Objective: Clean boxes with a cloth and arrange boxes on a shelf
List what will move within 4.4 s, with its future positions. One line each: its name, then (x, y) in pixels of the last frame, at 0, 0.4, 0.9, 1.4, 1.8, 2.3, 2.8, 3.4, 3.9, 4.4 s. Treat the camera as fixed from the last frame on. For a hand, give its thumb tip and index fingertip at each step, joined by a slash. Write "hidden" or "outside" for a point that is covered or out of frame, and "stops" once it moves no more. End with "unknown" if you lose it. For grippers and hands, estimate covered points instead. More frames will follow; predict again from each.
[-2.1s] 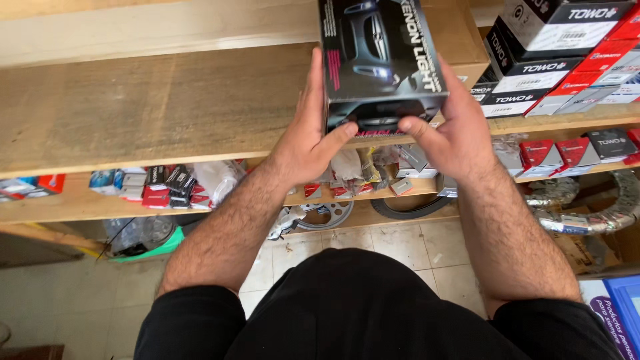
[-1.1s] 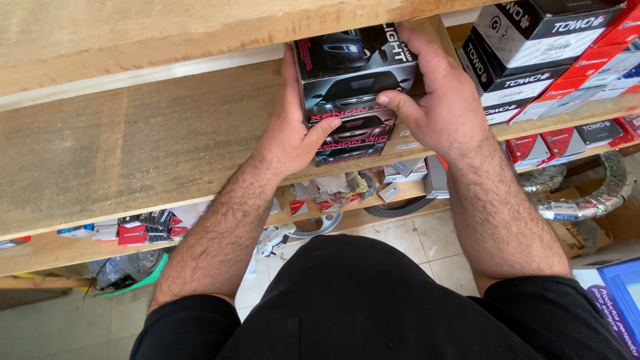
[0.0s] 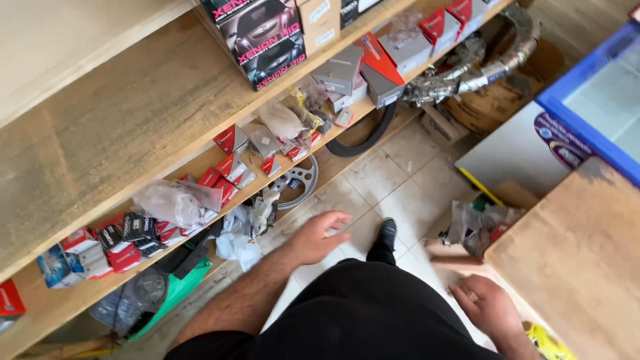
left hand: (348, 235)/(350, 219) (404, 301)/(409, 294) outside outside outside outside outside outside outside outside
right hand: (454, 288)/(461, 299) outside outside outside outside outside outside outside outside outside

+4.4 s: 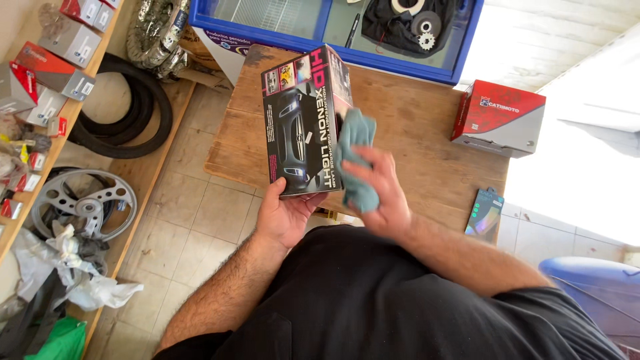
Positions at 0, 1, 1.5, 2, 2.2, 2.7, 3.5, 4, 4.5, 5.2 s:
black xenon light box: (305, 125) (355, 183) (384, 205) (367, 206) (380, 184) (353, 172) (337, 139) (312, 176) (247, 207) (7, 351)
teal cleaning cloth: (357, 158) (441, 163) (387, 161) (381, 155) (361, 171) (448, 128) (422, 168) (392, 188) (379, 207) hidden
left hand: (281, 177)/(301, 169) (330, 215)/(294, 156) (370, 219)/(322, 150) (335, 205)/(306, 163) (325, 192)/(305, 166) (291, 181)/(311, 170) (305, 180)/(311, 161) (298, 228)/(290, 208) (265, 260)/(233, 267) outside
right hand: (347, 204)/(344, 164) (438, 157)/(434, 136) (404, 180)/(382, 154) (407, 191)/(373, 163) (361, 225)/(334, 206) (477, 120)/(469, 102) (438, 152)/(439, 138) (401, 177)/(406, 155) (307, 263)/(282, 185) (91, 334)/(47, 297)

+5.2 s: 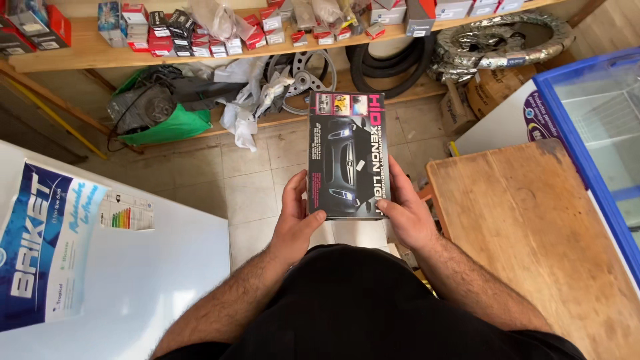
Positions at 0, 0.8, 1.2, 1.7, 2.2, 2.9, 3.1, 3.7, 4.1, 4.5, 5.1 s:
black xenon light box: (347, 155) outside outside outside outside outside outside outside outside outside hidden
left hand: (328, 213)/(305, 171) (276, 26)/(259, 13) outside outside outside outside outside outside outside outside (277, 107)/(268, 105)
right hand: (375, 202)/(385, 153) (336, 25)/outside outside outside outside outside outside outside outside outside (363, 166)/(367, 169)

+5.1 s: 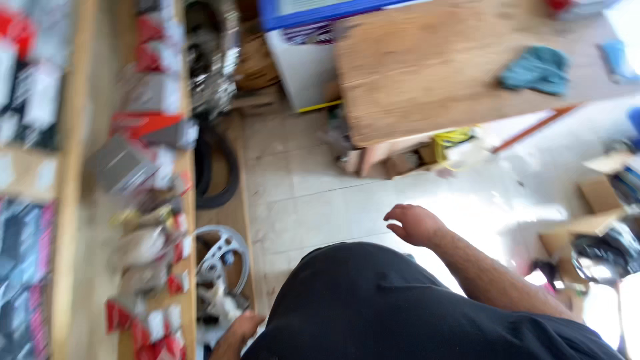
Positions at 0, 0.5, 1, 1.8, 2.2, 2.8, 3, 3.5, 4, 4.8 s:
teal cleaning cloth: (537, 71) (537, 71) (537, 71) (527, 79) outside outside outside outside outside outside
red and grey Catimoto box: (578, 6) (578, 6) (578, 6) (578, 6) (578, 6) (560, 4) (548, 15) (510, 30) (525, 96) (527, 116)
left hand: (269, 317)/(264, 329) (387, 226)/(376, 218) (411, 183)/(401, 183) (507, 90)/(495, 91) (560, 17)/(533, 24) outside/(548, 5) (582, 17)/(548, 24) (559, 61)/(522, 60) (620, 132)/(559, 118) (622, 136)/(570, 128)
right hand: (388, 225)/(386, 220) (525, 293)/(523, 291) (547, 205)/(543, 202) (531, 89)/(534, 77) outside (621, 3)/outside (613, 3)/outside (605, 42)/(594, 43) outside outside

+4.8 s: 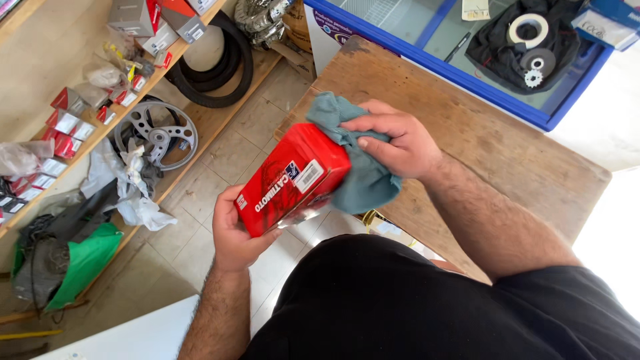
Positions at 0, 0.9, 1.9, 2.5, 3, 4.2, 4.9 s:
teal cleaning cloth: (358, 160) (450, 118) (429, 196) (478, 169) (454, 161) hidden hidden
red and grey Catimoto box: (293, 180) (309, 122) (322, 119) (339, 150) (315, 160) (101, 157) outside
left hand: (284, 232)/(250, 189) (314, 194)/(339, 184) (371, 190)/(393, 187) (372, 214)/(377, 196) (296, 226)/(283, 207) (51, 197)/(21, 194) outside
right hand: (355, 142)/(341, 130) (419, 158)/(432, 122) (415, 231)/(402, 227) (476, 176)/(475, 165) (376, 155)/(360, 126) (70, 122)/(63, 106) outside

